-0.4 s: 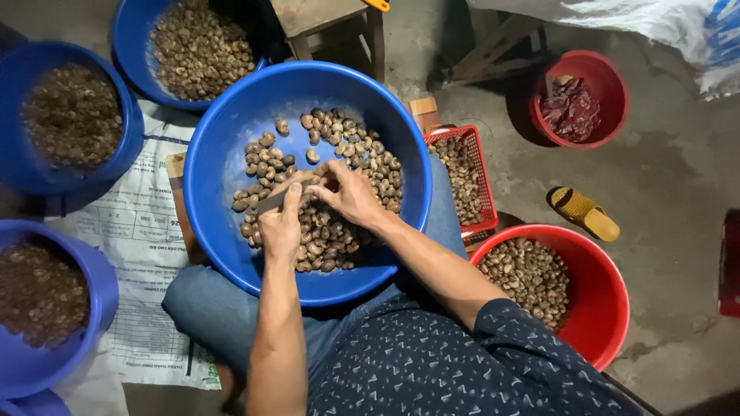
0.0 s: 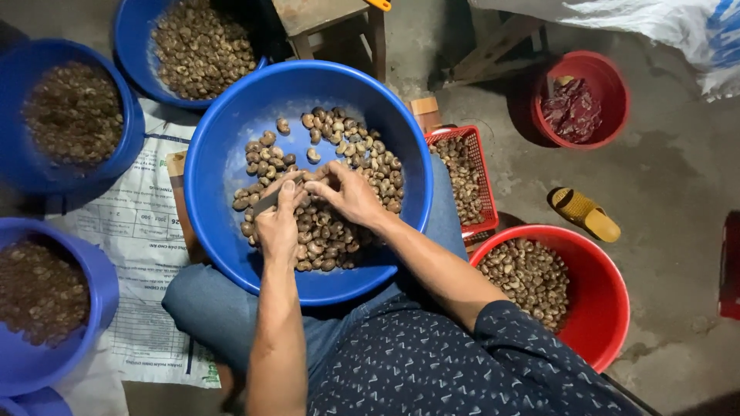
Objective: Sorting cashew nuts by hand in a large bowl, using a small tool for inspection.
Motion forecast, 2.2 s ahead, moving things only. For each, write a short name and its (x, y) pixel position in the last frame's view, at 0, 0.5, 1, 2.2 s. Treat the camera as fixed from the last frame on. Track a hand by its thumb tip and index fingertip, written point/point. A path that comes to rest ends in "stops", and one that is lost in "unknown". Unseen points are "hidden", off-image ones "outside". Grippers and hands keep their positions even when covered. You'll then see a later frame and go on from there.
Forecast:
left hand: (289, 183)/(294, 174) (304, 186)/(307, 175) (298, 182)/(303, 172) (286, 186)/(288, 176)
right hand: (312, 187)/(317, 180) (317, 178)/(308, 180) (321, 173)/(308, 168) (527, 259)/(538, 256)

